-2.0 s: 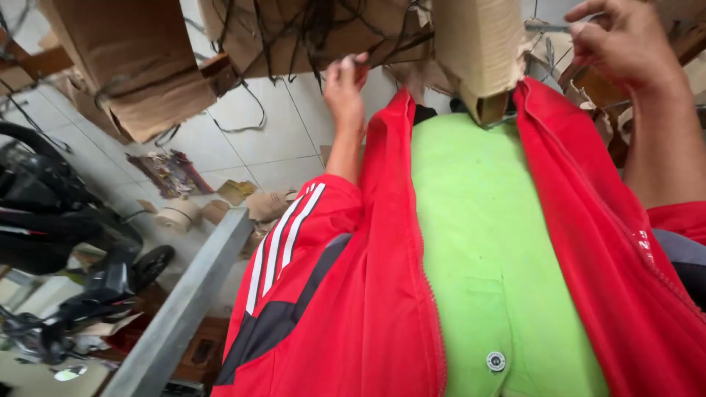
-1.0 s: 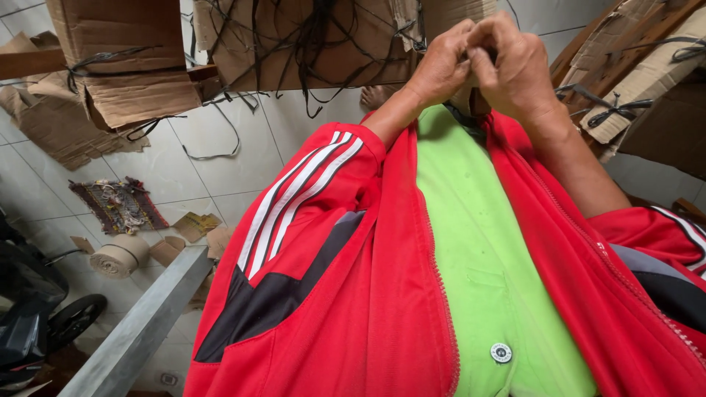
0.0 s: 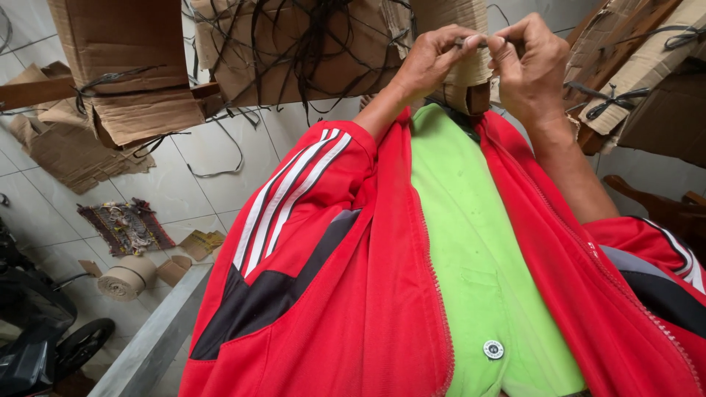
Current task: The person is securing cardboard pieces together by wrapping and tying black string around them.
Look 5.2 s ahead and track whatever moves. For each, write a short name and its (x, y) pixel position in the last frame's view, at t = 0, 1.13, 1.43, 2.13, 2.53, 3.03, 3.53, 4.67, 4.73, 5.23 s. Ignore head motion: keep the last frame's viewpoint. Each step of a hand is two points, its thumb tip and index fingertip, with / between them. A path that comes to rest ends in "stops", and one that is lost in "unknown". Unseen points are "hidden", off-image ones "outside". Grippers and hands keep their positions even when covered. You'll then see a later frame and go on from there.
black plastic string: (477, 44) (489, 44) (476, 38) (463, 37) (464, 29) (463, 59) (473, 52) (462, 51) stops
left hand: (478, 42)/(486, 42) (475, 39)/(478, 38) (469, 31)/(459, 40) (459, 33)/(460, 38) (468, 19)/(454, 25) (468, 72)/(458, 60) (461, 63)/(464, 49) (454, 63)/(450, 45) (460, 67)/(456, 54) (453, 53)/(449, 64)
right hand: (490, 30)/(499, 42) (547, 31)/(549, 37) (467, 44)/(481, 22) (464, 45)/(464, 24) (466, 44)/(475, 48) (471, 56)/(473, 59) (479, 51)/(483, 53) (475, 47)/(476, 61) (475, 45)/(476, 59) (481, 38)/(485, 43)

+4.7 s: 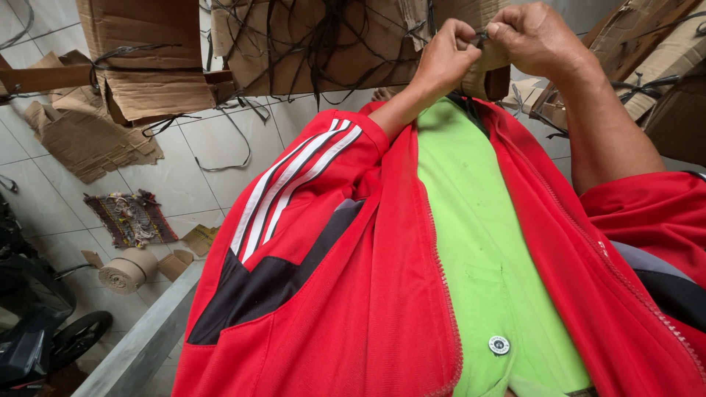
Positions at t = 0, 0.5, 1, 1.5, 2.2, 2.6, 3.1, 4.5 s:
black plastic string: (480, 35) (482, 36) (500, 31) (502, 23) (489, 18) (504, 23) (505, 13) (488, 5)
left hand: (477, 52)/(473, 39) (470, 37)/(465, 48) (493, 45)/(486, 24) (504, 30)/(488, 31) (455, 33)/(463, 26) (491, 19)/(488, 27) (513, 24)/(508, 22) (486, 26)/outside
right hand: (493, 28)/(493, 44) (499, 22)/(503, 28) (511, 17)/(516, 24) (510, 6)/(514, 20) (522, 2)/(533, 12) (550, 14)/(558, 31) outside/(526, 11) (503, 17)/(498, 7)

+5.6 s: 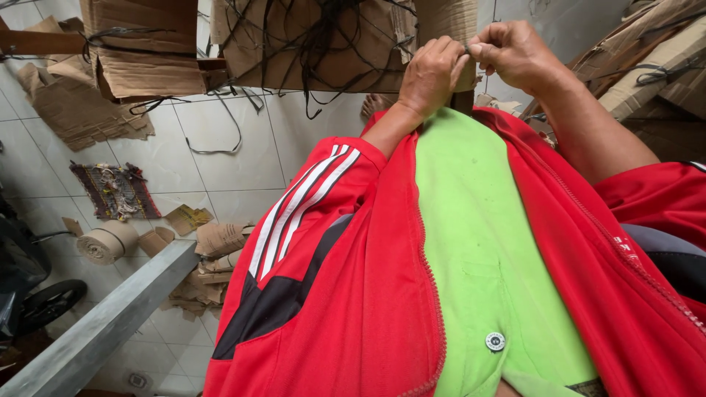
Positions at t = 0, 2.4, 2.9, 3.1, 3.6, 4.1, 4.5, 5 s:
black plastic string: (467, 51) (450, 50) stops
left hand: (467, 56)/(458, 59) (579, 79)/(619, 46) (620, 170)/(669, 145) (417, 2)/outside outside outside outside outside

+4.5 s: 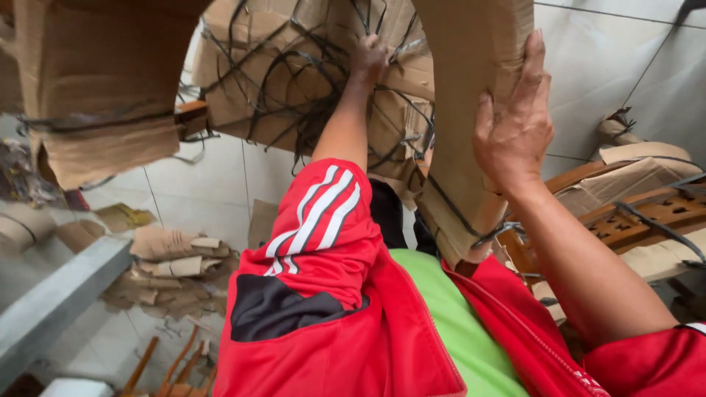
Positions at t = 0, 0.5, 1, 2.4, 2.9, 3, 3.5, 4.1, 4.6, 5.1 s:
black plastic string: (367, 24) (337, 23) (417, 76) (445, 170) (507, 130) (516, 141) (546, 180) (593, 184) (578, 111) (445, 136)
left hand: (385, 42)/(380, 32) (343, 71)/(337, 58) (400, 155)/(385, 136) (220, 143)/(216, 134) (277, 128)/(276, 121) (286, 124)/(292, 120) (408, 144)/(408, 129) (606, 196)/(588, 190) (535, 134)/(524, 132) (432, 143)/(434, 127)
right hand: (491, 95)/(542, 35) (494, 95)/(550, 36) (479, 131)/(504, 84) (658, 206)/(644, 200) unknown

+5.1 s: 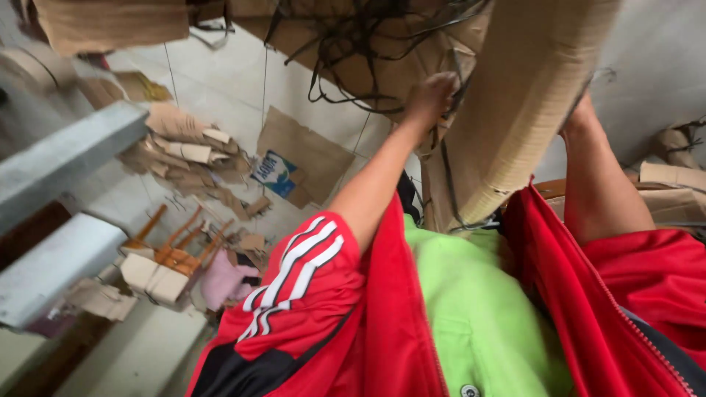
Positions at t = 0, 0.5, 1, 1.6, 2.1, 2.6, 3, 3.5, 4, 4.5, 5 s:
black plastic string: (460, 90) (470, 79) (593, 126) (526, 147) (538, 134) (522, 127) (501, 123) (515, 126) (535, 114) (508, 129) (548, 129)
left hand: (446, 94)/(455, 75) (461, 52)/(474, 62) (474, 104)/(485, 93) (525, 148)/(532, 153) (527, 141)/(527, 135) (534, 114)/(535, 116) (522, 69)/(508, 86) (514, 152)/(504, 138) (502, 119)/(492, 129) (486, 116)/(467, 134) (509, 96)/(509, 112)
right hand: (523, 67)/(529, 79) (533, 75)/(528, 62) (696, 167)/(699, 156) (533, 170)/(530, 155) (569, 116)/(569, 136) (518, 144)/(530, 121) (500, 131)/(511, 138) (538, 112)/(536, 119) (582, 90)/(597, 111) (549, 124)/(543, 150) (626, 135)/(591, 161)

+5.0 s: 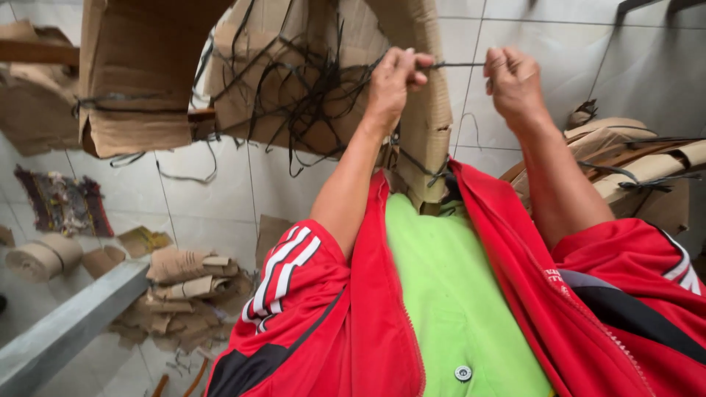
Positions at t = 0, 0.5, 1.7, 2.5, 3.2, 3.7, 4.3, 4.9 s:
black plastic string: (447, 65) (441, 66) (430, 59) (418, 46) (427, 54) (426, 62) (429, 57) (432, 65)
left hand: (411, 52)/(418, 64) (411, 44)/(416, 57) (428, 52)/(418, 49) (424, 54)/(410, 37) (422, 63)/(423, 36) (419, 73)/(420, 64) (424, 62)/(421, 72) (335, 178)/(328, 177)
right hand: (492, 48)/(486, 75) (473, 52)/(468, 77) (443, 63)/(434, 60) (434, 56)/(428, 54) (444, 61)/(432, 63) (431, 59)/(438, 70) (433, 57)/(443, 74) (472, 104)/(468, 94)

